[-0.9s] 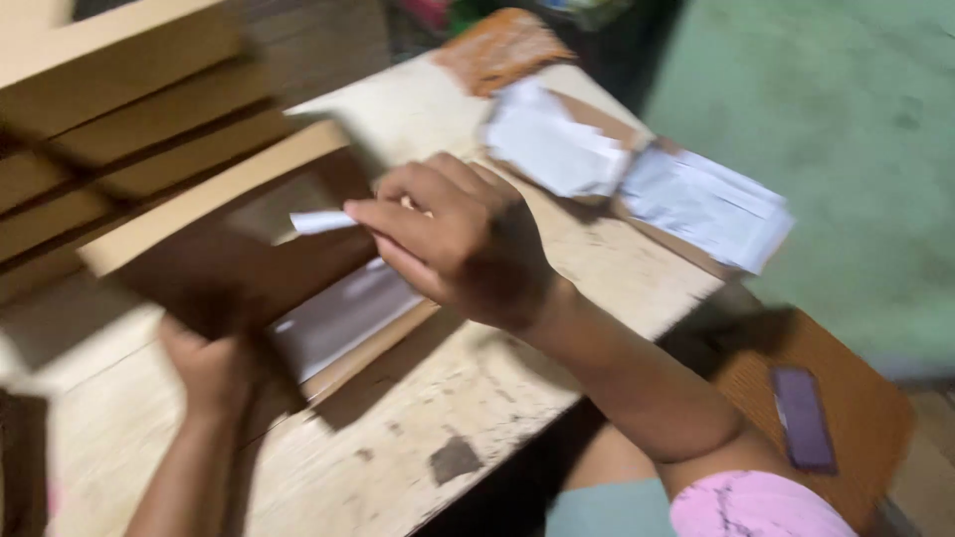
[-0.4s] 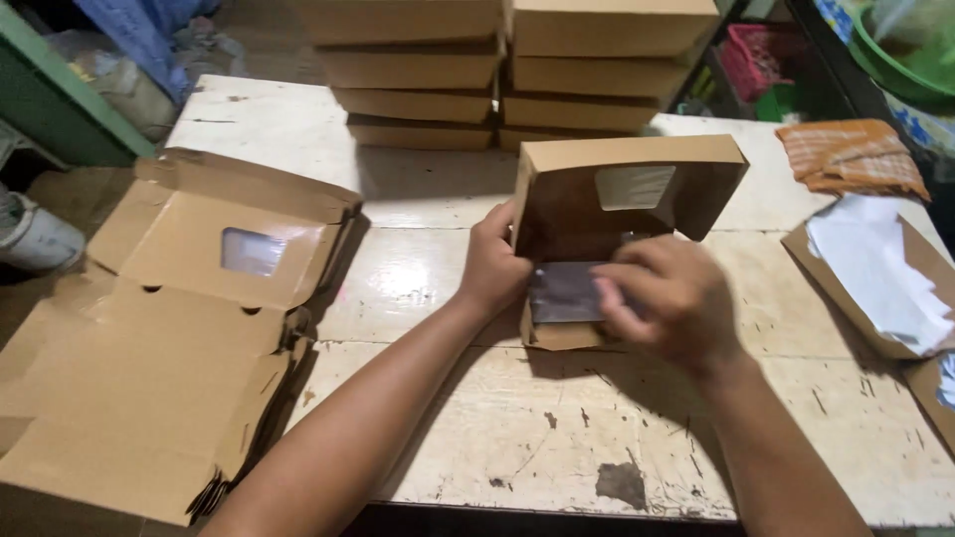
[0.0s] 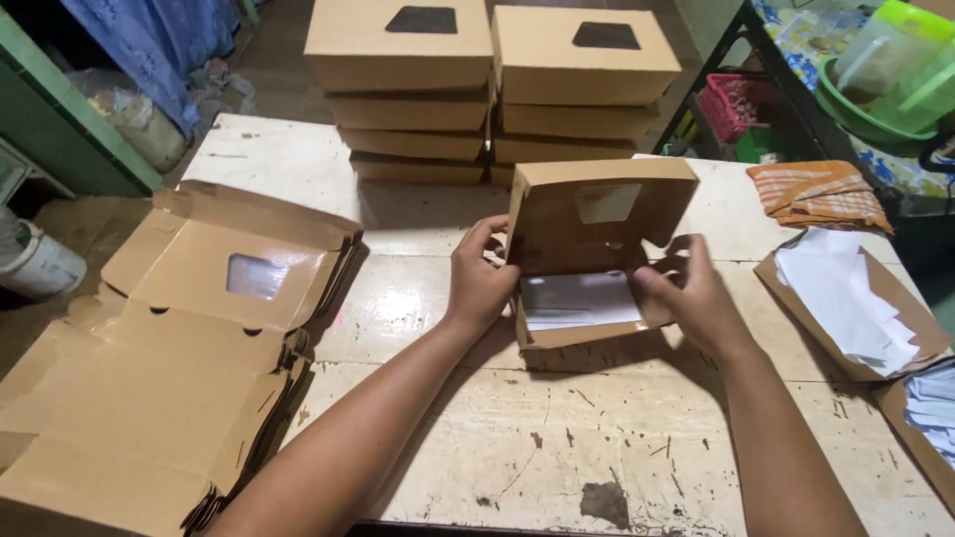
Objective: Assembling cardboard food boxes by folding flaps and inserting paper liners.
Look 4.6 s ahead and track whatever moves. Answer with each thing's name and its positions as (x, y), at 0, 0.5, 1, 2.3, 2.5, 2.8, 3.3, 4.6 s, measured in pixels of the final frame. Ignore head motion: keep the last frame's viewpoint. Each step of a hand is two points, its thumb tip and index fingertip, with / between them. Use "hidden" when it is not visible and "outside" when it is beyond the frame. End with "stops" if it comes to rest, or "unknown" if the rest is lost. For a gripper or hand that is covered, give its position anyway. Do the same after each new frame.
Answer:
brown cardboard food box with window: (594, 257) (602, 265) (603, 261) (635, 271) (639, 273) (640, 272) (640, 272) (595, 275)
left hand: (513, 260)/(519, 225) (539, 259)/(533, 220) (577, 303)/(552, 208) (552, 297)/(559, 222) (555, 302)/(568, 232) (549, 305)/(574, 243) (541, 302)/(572, 239) (538, 293)/(533, 208)
right hand: (646, 275)/(683, 255) (655, 331)/(661, 225) (651, 316)/(665, 234) (598, 324)/(598, 254) (587, 332)/(597, 253) (573, 321)/(587, 252) (571, 306)/(588, 252) (651, 251)/(658, 216)

